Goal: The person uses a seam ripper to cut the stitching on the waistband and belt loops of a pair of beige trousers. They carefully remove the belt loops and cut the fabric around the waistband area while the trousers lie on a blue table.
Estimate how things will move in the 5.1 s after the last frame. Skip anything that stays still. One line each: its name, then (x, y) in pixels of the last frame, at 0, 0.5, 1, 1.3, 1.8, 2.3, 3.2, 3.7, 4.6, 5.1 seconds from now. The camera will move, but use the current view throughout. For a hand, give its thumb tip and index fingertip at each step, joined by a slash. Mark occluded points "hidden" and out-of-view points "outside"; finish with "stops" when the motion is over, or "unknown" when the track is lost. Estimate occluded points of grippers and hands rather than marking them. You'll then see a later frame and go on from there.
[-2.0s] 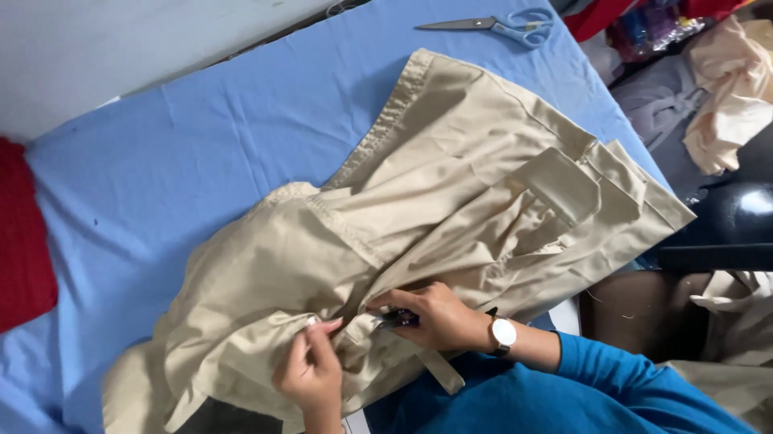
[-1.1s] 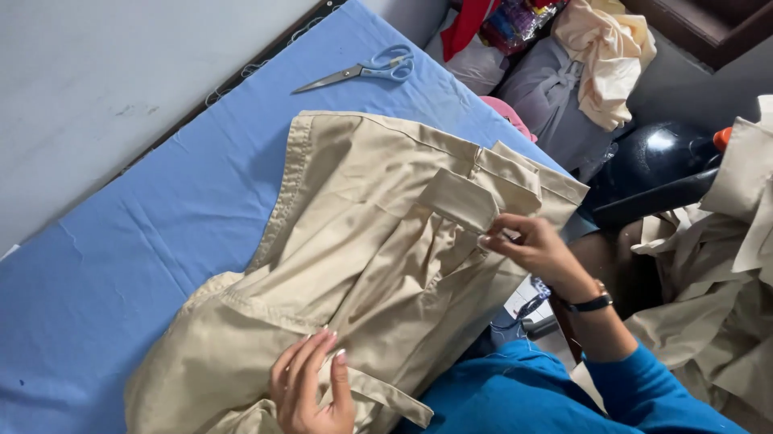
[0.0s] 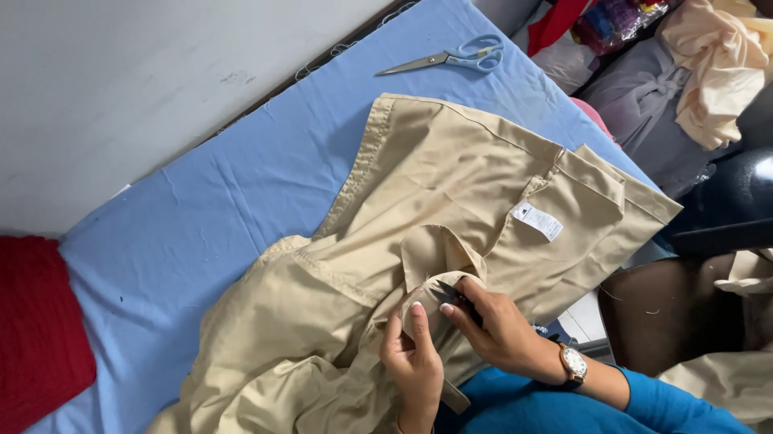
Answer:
black thread snips: (455, 298) (455, 300) (453, 303) (455, 303) (453, 306) (448, 309) (438, 304) (455, 304) (474, 303) (463, 337)
left hand: (416, 308)/(423, 300) (416, 303)/(424, 306) (421, 310)/(425, 305) (410, 311)/(421, 320) (398, 305)/(402, 300) (400, 311)/(403, 304) (402, 316)/(406, 310) (386, 310)/(396, 307) (302, 346)/(320, 347) unknown
right hand: (448, 310)/(465, 313) (445, 312)/(461, 313) (448, 310)/(469, 320) (448, 312)/(465, 318) (443, 316)/(463, 317) (436, 318)/(454, 315) (431, 317)/(448, 309) (442, 313)/(455, 317) (447, 312)/(454, 300) (448, 334)/(444, 323)

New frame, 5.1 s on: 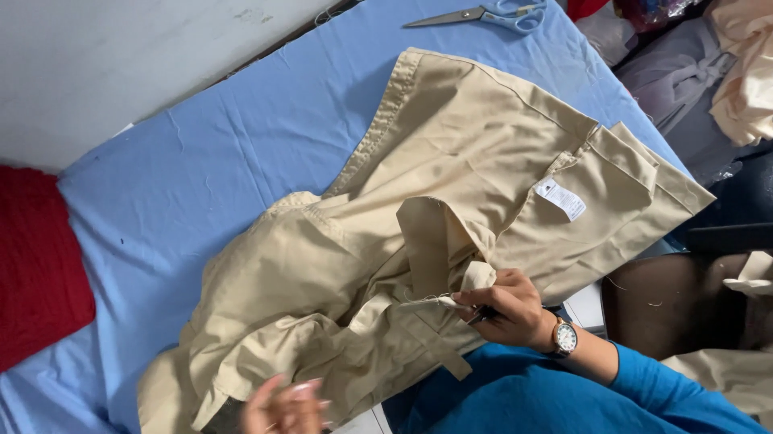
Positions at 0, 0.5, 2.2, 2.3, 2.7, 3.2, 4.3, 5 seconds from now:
black thread snips: (476, 311) (458, 332) hidden hidden hidden (454, 312) (454, 324) (460, 313)
right hand: (461, 307)/(458, 295) (461, 312)/(445, 302) (515, 290)/(510, 287) (488, 289)/(493, 293) (446, 317)/(426, 303) (452, 315)/(428, 299) (437, 346)/(431, 312) (439, 324)/(455, 314)

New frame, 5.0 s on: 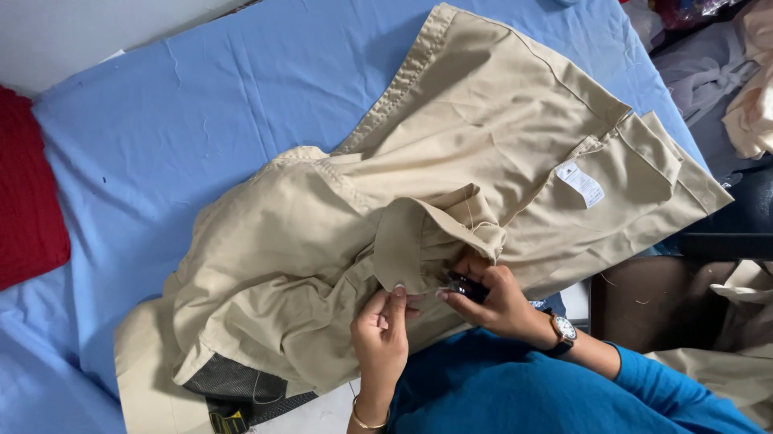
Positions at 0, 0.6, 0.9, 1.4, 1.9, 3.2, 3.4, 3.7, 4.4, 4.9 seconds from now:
beige garment: (408, 207) (420, 208) (434, 209) stops
black thread snips: (464, 287) (486, 252) (553, 271) (557, 278) (560, 278) (551, 277) (548, 273) (547, 274) stops
left hand: (400, 290)/(416, 296) (451, 292)/(451, 272) (495, 278)/(498, 268) (503, 280)/(498, 260) (503, 282)/(505, 269) (500, 278)/(500, 265) (502, 279)/(497, 262) (501, 280)/(494, 261) (501, 278)/(498, 263) (501, 274)/(494, 258)
right hand: (442, 296)/(459, 288) (493, 253)/(463, 243) (541, 280)/(529, 274) (539, 284)/(526, 266) (545, 285)/(515, 271) (533, 280)/(535, 267) (529, 282)/(539, 264) (527, 283)/(539, 260) (524, 278)/(538, 263) (521, 281)/(537, 267)

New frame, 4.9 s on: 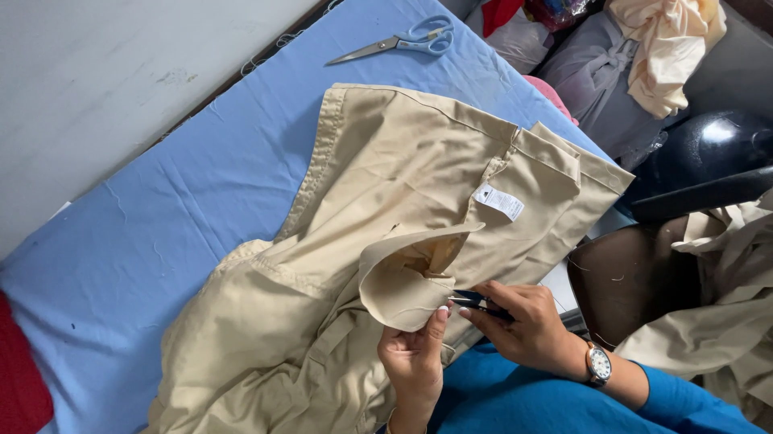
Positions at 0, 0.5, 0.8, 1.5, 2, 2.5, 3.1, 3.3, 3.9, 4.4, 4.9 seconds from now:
black thread snips: (478, 301) (475, 303) (474, 303) (471, 305) (473, 312) (541, 298) (503, 281) (465, 279) (532, 322) (478, 239) (462, 286)
left hand: (445, 312)/(437, 298) (445, 314)/(432, 298) (446, 312)/(438, 299) (444, 313)/(434, 296) (424, 315)/(429, 296) (381, 310)/(397, 292) (384, 313)/(401, 296) (378, 317)/(390, 294) (364, 314)/(382, 297) (377, 329)/(374, 324) (409, 317)/(386, 359)
right hand: (462, 315)/(473, 297) (460, 316)/(468, 295) (459, 315)/(469, 296) (457, 316)/(458, 301) (468, 300)/(434, 298) (516, 298)/(527, 312) (460, 294)/(451, 261) (430, 289)/(427, 286) (506, 359)/(547, 330) (437, 239)/(433, 238) (433, 298)/(454, 313)

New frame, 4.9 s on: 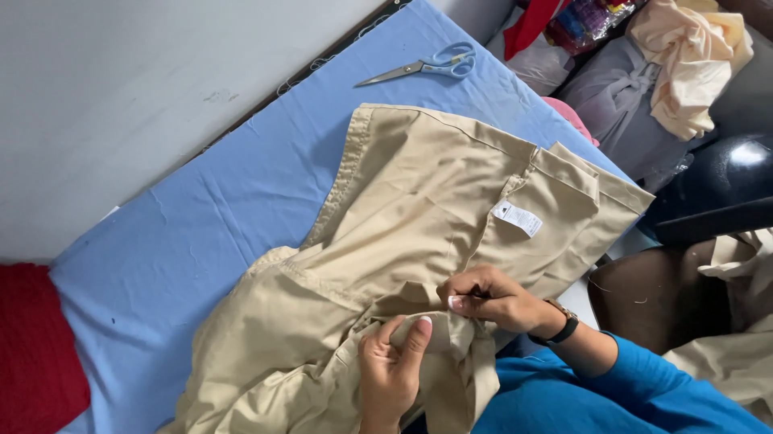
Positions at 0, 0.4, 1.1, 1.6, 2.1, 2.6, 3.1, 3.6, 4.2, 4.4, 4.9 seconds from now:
black thread snips: (478, 293) (468, 261) (478, 309) (481, 312) (480, 304) (472, 305) (474, 307) (470, 305) (470, 305) (469, 307) (500, 294)
left hand: (426, 321)/(403, 360) (427, 319)/(426, 346) (443, 326)/(450, 335) (448, 332)/(443, 362) (452, 327)/(448, 333) (450, 324)/(449, 327) (453, 326)/(451, 328) (451, 326)/(449, 326) (449, 327)/(445, 331) (450, 327)/(447, 333) (455, 331)/(452, 332)
right hand: (450, 303)/(470, 319) (462, 275)/(447, 274) (470, 323)/(471, 303) (476, 323)/(470, 313) (476, 317)/(482, 305) (472, 314)/(482, 304) (476, 315)/(486, 313) (472, 316)/(478, 306) (469, 316)/(475, 306) (469, 316)/(474, 308) (489, 311)/(479, 307)

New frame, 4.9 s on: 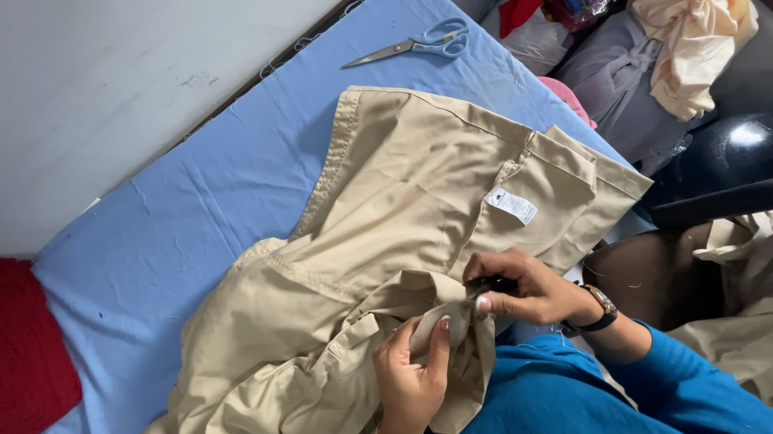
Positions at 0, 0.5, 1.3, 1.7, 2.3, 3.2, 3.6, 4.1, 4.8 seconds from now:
black thread snips: (492, 285) (527, 231) (505, 302) (486, 324) (504, 286) (488, 304) (485, 305) (486, 306) (525, 262)
left hand: (446, 323)/(443, 323) (413, 311)/(410, 348) (431, 300)/(444, 296) (434, 302)/(441, 295) (430, 301)/(441, 297) (431, 296)/(439, 321) (431, 297)/(446, 292) (432, 298)/(450, 288) (449, 306)/(459, 299)
right hand: (481, 304)/(471, 298) (500, 227)/(514, 257) (465, 315)/(461, 296) (500, 312)/(468, 304) (473, 290)/(473, 299) (475, 317)/(478, 301) (471, 317)/(471, 300) (468, 311)/(475, 311) (500, 261)/(497, 274)

